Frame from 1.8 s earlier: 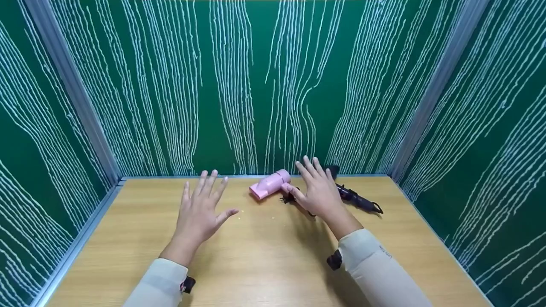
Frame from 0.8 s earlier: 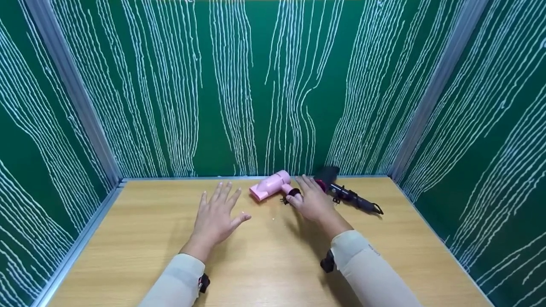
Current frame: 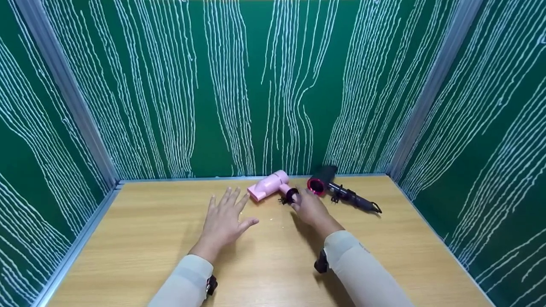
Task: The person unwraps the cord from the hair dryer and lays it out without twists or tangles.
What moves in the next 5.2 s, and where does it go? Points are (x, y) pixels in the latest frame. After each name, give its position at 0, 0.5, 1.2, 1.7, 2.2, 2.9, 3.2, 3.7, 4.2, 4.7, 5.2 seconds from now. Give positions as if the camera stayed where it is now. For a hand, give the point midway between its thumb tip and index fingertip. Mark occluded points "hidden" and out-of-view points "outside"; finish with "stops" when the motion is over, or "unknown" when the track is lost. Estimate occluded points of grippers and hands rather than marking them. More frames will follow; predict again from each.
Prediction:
pink hair dryer with black cord: (274, 184) (273, 184) (275, 186) (275, 181) (259, 175) (233, 196) (231, 204) (232, 204) (230, 204) (230, 207) (232, 210)
right hand: (305, 193) (302, 193) (299, 193) (301, 190) (288, 186) (269, 204) (269, 210) (271, 216) (280, 206) (284, 212) (286, 215)

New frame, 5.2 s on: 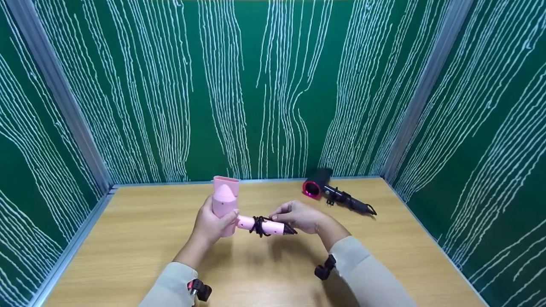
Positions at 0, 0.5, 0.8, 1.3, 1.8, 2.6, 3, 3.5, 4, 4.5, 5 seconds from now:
pink hair dryer with black cord: (228, 213) (228, 215) (227, 215) (222, 211) (219, 207) (219, 204) (220, 205) (222, 210) stops
left hand: (241, 199) (240, 202) (238, 203) (233, 200) (231, 194) (231, 193) (232, 192) (235, 195) stops
right hand: (282, 217) (284, 212) (283, 207) (278, 201) (272, 213) (277, 222) (280, 220) (289, 214) (288, 198) (289, 190) (284, 194)

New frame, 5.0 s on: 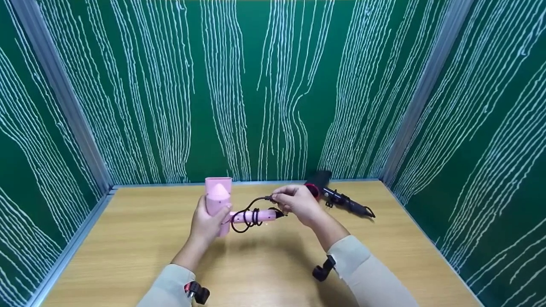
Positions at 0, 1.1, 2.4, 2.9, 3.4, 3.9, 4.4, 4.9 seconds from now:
right hand: (283, 195) (283, 217) (294, 211) (291, 201) (291, 189) (287, 184) (286, 189) (284, 202)

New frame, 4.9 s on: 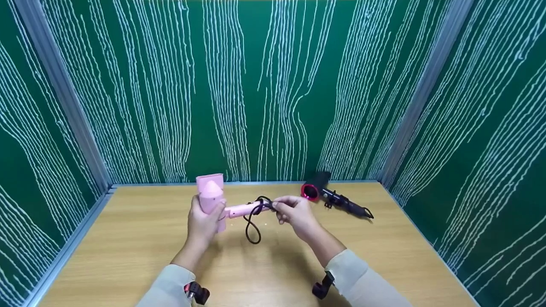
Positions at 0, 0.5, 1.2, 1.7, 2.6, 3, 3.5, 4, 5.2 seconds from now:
pink hair dryer with black cord: (216, 208) (216, 207) (220, 211) (223, 218) (211, 210) (203, 207) (199, 206) (197, 203) (216, 217)
left hand: (227, 195) (228, 194) (232, 195) (237, 201) (224, 197) (214, 194) (210, 194) (209, 191) (230, 201)
right hand: (283, 203) (284, 211) (282, 212) (282, 200) (284, 187) (288, 187) (295, 193) (296, 199) (293, 203)

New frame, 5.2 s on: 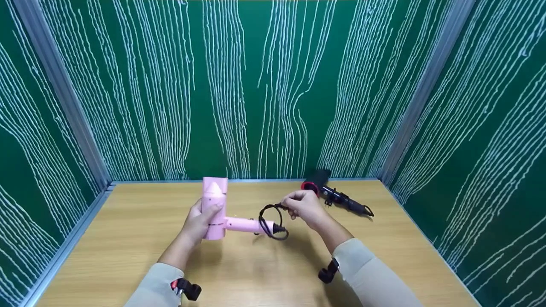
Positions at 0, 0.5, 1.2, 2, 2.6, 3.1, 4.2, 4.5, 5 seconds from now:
pink hair dryer with black cord: (216, 215) (216, 218) (207, 210) (191, 205) (188, 202) (189, 202) (203, 208) (206, 213) (208, 216)
left hand: (229, 198) (230, 201) (219, 198) (202, 193) (197, 190) (200, 190) (216, 191) (220, 195) (222, 199)
right hand: (293, 201) (295, 189) (294, 180) (301, 181) (308, 188) (305, 195) (301, 199) (301, 198) (302, 192)

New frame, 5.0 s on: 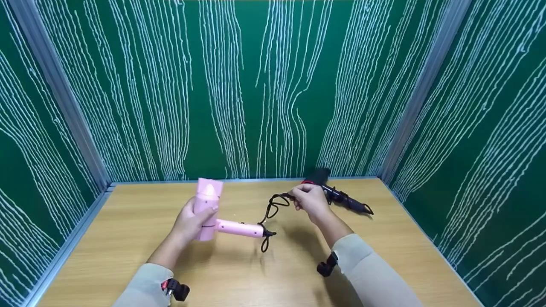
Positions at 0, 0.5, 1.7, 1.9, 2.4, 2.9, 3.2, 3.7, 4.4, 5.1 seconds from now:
pink hair dryer with black cord: (207, 216) (208, 215) (181, 199) (177, 199) (157, 199) (131, 209) (117, 217) (104, 225) (89, 225) (95, 225)
left hand: (221, 199) (221, 200) (192, 188) (187, 186) (164, 186) (139, 196) (123, 204) (110, 213) (93, 217) (100, 218)
right hand: (301, 191) (303, 182) (310, 181) (314, 182) (341, 185) (367, 190) (376, 194) (392, 193) (424, 194) (436, 202)

